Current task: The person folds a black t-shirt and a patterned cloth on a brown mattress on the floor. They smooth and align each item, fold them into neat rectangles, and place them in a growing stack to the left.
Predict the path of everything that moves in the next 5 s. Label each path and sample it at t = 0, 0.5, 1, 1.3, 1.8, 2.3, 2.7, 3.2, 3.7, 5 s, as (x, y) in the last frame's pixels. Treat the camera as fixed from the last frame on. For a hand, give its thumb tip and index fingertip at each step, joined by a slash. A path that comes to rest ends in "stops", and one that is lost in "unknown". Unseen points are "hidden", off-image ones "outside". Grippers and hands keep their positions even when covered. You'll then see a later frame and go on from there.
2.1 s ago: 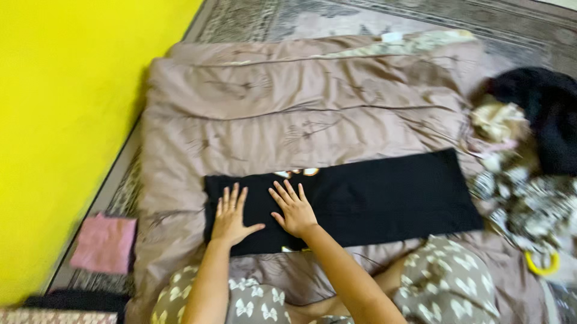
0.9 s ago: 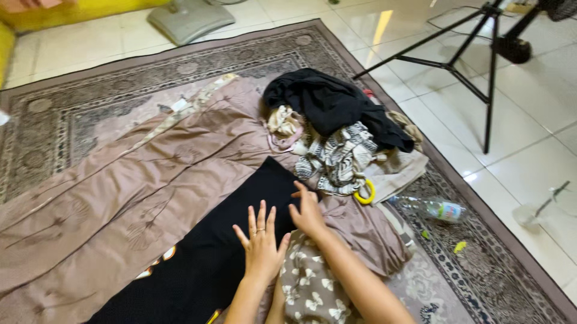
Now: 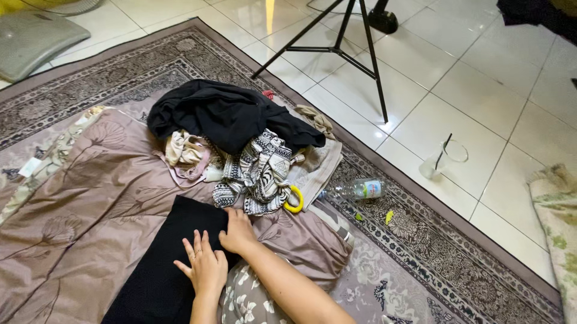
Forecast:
black printed t-shirt: (162, 274) (169, 259) (171, 258) (164, 269) (158, 283) (160, 279) outside outside outside outside
left hand: (216, 250)/(203, 232) (224, 244)/(220, 230) (197, 235)/(205, 227) (196, 233)/(187, 235) (188, 257)/(177, 250) (194, 261)/(176, 255) (203, 266)/(195, 257) (204, 267)/(176, 268) (194, 262)/(185, 264) (208, 253)/(196, 238)
right hand: (222, 233)/(228, 207) (223, 228)/(229, 216) (217, 226)/(217, 218) (207, 250)/(202, 239) (208, 250)/(203, 247) (202, 247)/(206, 242) (205, 244)/(212, 251) (222, 265)/(225, 252) (221, 264)/(222, 242) (234, 264)/(224, 239)

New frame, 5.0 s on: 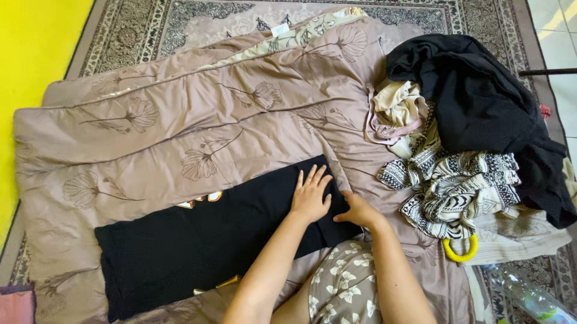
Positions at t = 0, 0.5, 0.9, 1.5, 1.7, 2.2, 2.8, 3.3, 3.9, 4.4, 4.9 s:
black printed t-shirt: (225, 236) (225, 237) (223, 234) (217, 236) (218, 235) (227, 236) (229, 235) (209, 255) (199, 267) (210, 253) (211, 253)
left hand: (330, 197)/(330, 176) (320, 163)/(311, 158) (325, 143)/(319, 142) (323, 161)/(316, 159) (325, 157)/(321, 151) (331, 201)/(328, 176) (322, 224)/(330, 198) (300, 213)/(295, 204) (281, 225)/(271, 192) (279, 222)/(265, 187) (276, 246)/(256, 205)
right hand: (337, 220)/(343, 192) (327, 214)/(336, 196) (334, 204)/(330, 186) (330, 206)/(336, 189) (330, 208)/(330, 200) (332, 215)/(339, 194) (336, 214)/(338, 200) (300, 265)/(295, 239) (284, 275)/(289, 248) (278, 287)/(274, 292) (219, 229)/(234, 209)

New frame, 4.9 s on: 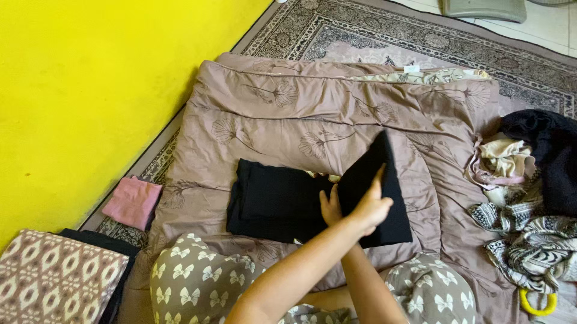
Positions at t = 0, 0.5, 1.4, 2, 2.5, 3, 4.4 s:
black printed t-shirt: (316, 200) (297, 192) (291, 196) (313, 202) (308, 204) (302, 202) (304, 201)
left hand: (390, 204)/(382, 169) (271, 195)/(276, 173) (248, 195)/(252, 178) (270, 199)/(277, 184) (266, 194)/(274, 182) (263, 185)/(272, 189) (261, 175)/(265, 171)
right hand: (320, 188)/(334, 179) (317, 260)/(310, 255) (331, 208)/(336, 202) (358, 211)/(363, 203) (355, 204)/(366, 197) (332, 205)/(343, 184) (344, 167)/(348, 169)

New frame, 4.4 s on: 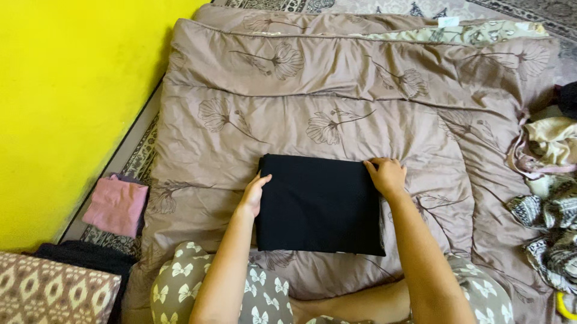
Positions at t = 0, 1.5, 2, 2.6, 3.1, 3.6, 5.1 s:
left hand: (269, 175)/(273, 168) (310, 228)/(314, 200) (278, 245)/(296, 228) (270, 239)/(272, 236) (316, 252)/(325, 226) (314, 234)/(313, 206) (277, 165)/(267, 158)
right hand: (366, 164)/(370, 164) (352, 213)/(361, 191) (332, 249)/(341, 218) (325, 267)/(332, 227) (323, 249)/(333, 220) (315, 239)/(331, 209) (328, 201)/(341, 174)

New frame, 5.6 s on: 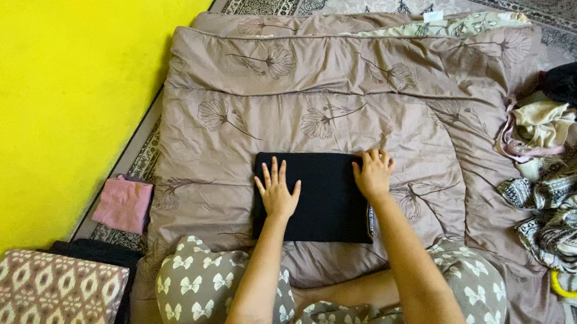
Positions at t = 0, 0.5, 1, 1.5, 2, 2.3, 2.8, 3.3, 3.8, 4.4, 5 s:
black printed t-shirt: (316, 197) (316, 197) (316, 197) (318, 190) (318, 194) (302, 186) (330, 193) (327, 205) stops
left hand: (298, 183)/(283, 162) (297, 186)/(284, 164) (289, 199)/(272, 181) (281, 205)/(261, 198) (252, 211)/(241, 186) (239, 200)/(233, 185) (297, 211)/(288, 196) (290, 234)/(282, 216) (293, 178)/(286, 177) (298, 194)/(290, 197) (284, 184)/(278, 179)
right hand: (352, 165)/(361, 153) (358, 165)/(364, 145) (350, 202)/(365, 181) (328, 233)/(335, 203) (305, 211)/(291, 182) (317, 170)/(315, 148) (361, 200)/(373, 186) (357, 224)/(374, 201) (362, 170)/(370, 168) (361, 185)/(376, 178) (370, 187)/(381, 177)

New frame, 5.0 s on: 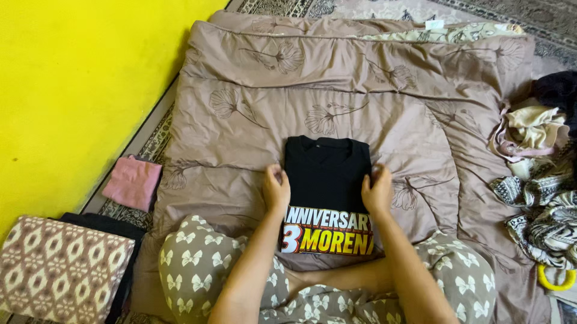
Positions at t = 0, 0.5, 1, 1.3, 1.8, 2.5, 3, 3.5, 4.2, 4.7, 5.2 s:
left hand: (283, 170)/(278, 166) (294, 139)/(288, 134) (287, 137)/(278, 135) (292, 139)/(284, 139) (297, 144)/(286, 138) (322, 169)/(306, 142) (317, 179)/(306, 155) (295, 192)/(282, 174) (286, 189)/(283, 191) (290, 194)/(287, 184) (289, 182)/(284, 188)
right hand: (366, 175)/(377, 165) (356, 147)/(362, 145) (360, 142)/(372, 138) (360, 145)/(366, 145) (355, 147)/(358, 143) (327, 169)/(331, 144) (330, 182)/(341, 157) (343, 196)/(363, 178) (361, 196)/(369, 195) (363, 191)/(361, 188) (361, 190)/(363, 187)

